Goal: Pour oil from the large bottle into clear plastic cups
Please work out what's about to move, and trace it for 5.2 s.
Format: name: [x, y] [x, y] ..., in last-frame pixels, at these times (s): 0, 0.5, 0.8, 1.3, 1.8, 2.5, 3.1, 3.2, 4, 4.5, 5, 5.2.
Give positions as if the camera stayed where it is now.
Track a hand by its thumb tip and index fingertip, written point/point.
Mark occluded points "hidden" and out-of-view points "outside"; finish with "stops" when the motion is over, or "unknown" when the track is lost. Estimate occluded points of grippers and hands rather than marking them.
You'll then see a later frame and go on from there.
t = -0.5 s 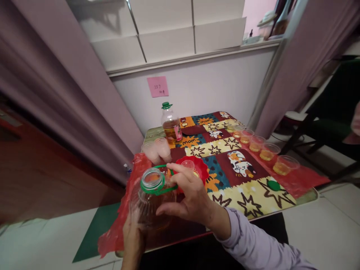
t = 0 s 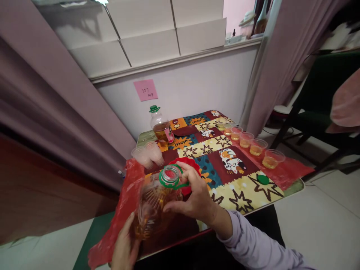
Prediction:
large open oil bottle with green handle: [156, 201] [161, 201] [163, 202] [144, 213] [137, 222] [136, 220] [141, 215] stops
left hand: [139, 212]/[141, 207] [136, 214]/[142, 205] [139, 217]/[145, 202] [104, 238]/[111, 226] [101, 244]/[105, 232] [100, 245]/[101, 237] [103, 239]/[105, 227] [102, 238]/[105, 226] stops
right hand: [159, 214]/[177, 180] [173, 197]/[185, 162] [166, 221]/[186, 164] [154, 215]/[171, 169] [157, 203]/[163, 179] [160, 208]/[161, 178] [165, 202]/[165, 172] [165, 201]/[165, 172] [165, 200]/[166, 173] [165, 200]/[166, 173] [166, 200]/[165, 177] [167, 199]/[165, 177]

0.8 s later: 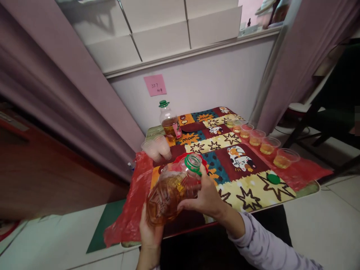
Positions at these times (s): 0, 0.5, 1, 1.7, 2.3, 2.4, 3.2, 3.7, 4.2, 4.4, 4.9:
large open oil bottle with green handle: [170, 193] [153, 201] [147, 209] [146, 206] [150, 202] stops
left hand: [148, 205]/[153, 192] [117, 219]/[123, 210] [115, 225]/[118, 215] [115, 226]/[115, 218] [117, 220]/[119, 210] stops
right hand: [174, 210]/[195, 158] [164, 203]/[180, 162] [166, 192]/[171, 171] [169, 197]/[169, 170] [174, 192]/[173, 165] [174, 191]/[173, 165] [174, 191]/[174, 166] [174, 190]/[174, 166] [175, 190]/[173, 169] stops

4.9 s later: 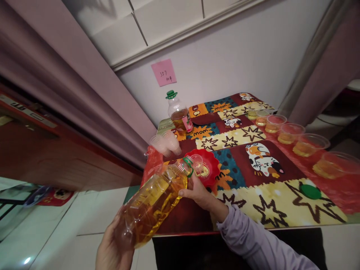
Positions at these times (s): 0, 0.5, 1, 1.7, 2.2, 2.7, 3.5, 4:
large open oil bottle with green handle: [154, 203] [154, 203] [155, 203] [155, 203] [155, 203] [156, 202] [161, 196] [162, 194]
left hand: [124, 214]/[126, 205] [125, 213]/[126, 204] [125, 212]/[127, 204] [124, 213]/[126, 205] [124, 213]/[127, 205] [124, 214]/[127, 205] [138, 205]/[141, 200] [140, 202]/[148, 195]
right hand: [178, 195]/[179, 169] [179, 194]/[180, 169] [178, 193]/[180, 169] [179, 193]/[180, 169] [178, 193]/[180, 169] [179, 193]/[180, 169] [169, 202]/[182, 158] [161, 207]/[175, 157]

